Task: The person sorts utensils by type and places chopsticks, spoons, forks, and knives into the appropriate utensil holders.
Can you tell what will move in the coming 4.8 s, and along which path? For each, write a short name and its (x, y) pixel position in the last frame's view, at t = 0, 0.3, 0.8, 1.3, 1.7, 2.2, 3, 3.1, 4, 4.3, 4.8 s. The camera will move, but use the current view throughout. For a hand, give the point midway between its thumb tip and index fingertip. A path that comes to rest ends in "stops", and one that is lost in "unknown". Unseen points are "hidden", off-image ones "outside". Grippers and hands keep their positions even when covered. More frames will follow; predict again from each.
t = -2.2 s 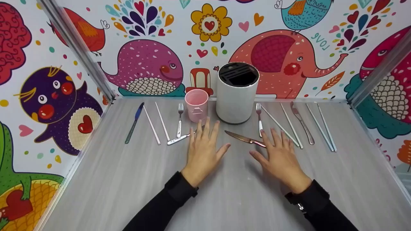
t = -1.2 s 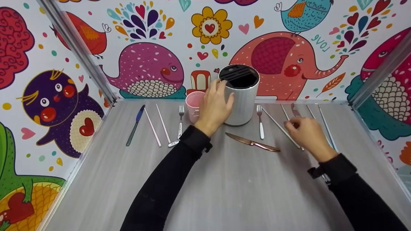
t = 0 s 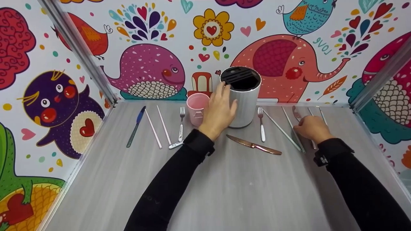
pale green chopstick: (293, 129) (293, 129) (294, 115) (286, 73) (285, 52) (267, 63) (267, 64) (265, 65) (261, 70) (262, 70) (261, 73)
right hand: (297, 132) (293, 135) (292, 119) (284, 84) (277, 64) (266, 70) (262, 71) (261, 73) (258, 81) stops

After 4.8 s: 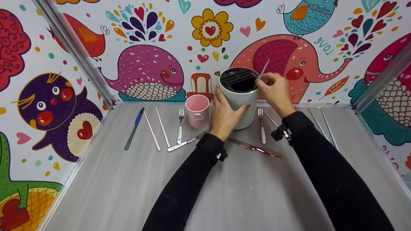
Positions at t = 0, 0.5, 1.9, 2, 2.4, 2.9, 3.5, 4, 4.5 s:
light blue chopstick: (322, 131) (322, 131) (322, 131) (322, 131) (319, 129) (319, 122) (301, 84) (295, 60) (281, 62)
right hand: (257, 83) (262, 86) (323, 128) (323, 131) (322, 134) (317, 122) (301, 87) (290, 67) (276, 67)

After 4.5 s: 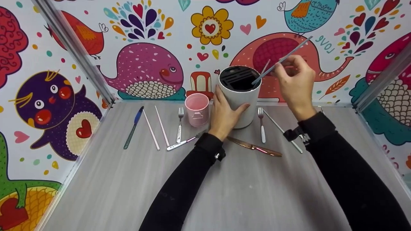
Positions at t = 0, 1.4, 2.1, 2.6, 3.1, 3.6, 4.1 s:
light blue chopstick: (282, 60) (261, 75) stops
pale green chopstick: (283, 131) (283, 131) (283, 131) (283, 131) (282, 128) (284, 123) (283, 97)
right hand: (277, 66) (261, 84) (271, 95) (275, 122) (275, 126) (275, 119) (277, 95)

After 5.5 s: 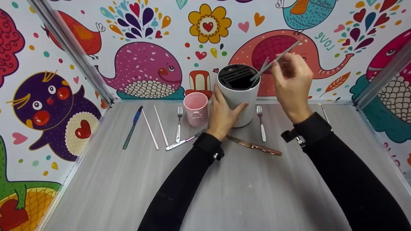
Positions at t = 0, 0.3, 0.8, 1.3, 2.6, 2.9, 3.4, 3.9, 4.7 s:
pale green chopstick: (275, 60) (268, 65) (262, 70) (263, 69) (260, 73) (260, 73) (260, 73) hidden hidden
right hand: (274, 63) (267, 67) (259, 76) (260, 76) (264, 86) (269, 86) (271, 93) (264, 112) (263, 128)

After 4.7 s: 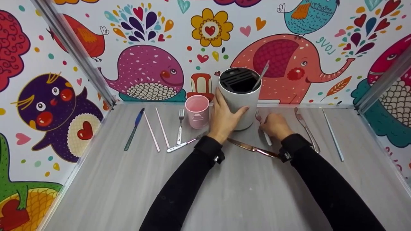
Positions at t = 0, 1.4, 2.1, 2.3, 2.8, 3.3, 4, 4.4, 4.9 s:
white-handled fork: (263, 128) (270, 79) (255, 72) (245, 78) hidden hidden hidden hidden hidden
right hand: (264, 131) (269, 83) (250, 75) (241, 80) (235, 89) (235, 95) (243, 91) (259, 104) (288, 107)

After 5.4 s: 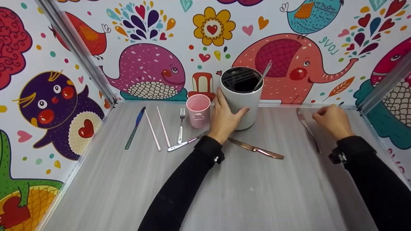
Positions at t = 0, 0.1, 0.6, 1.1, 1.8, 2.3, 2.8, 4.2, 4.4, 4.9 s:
light blue chopstick: (333, 132) (333, 132) (333, 134) (324, 129) (295, 109) (281, 82) (288, 69) (263, 77) stops
right hand: (315, 120) (322, 125) (332, 134) (322, 127) (290, 105) (280, 85) (283, 73) (260, 86) stops

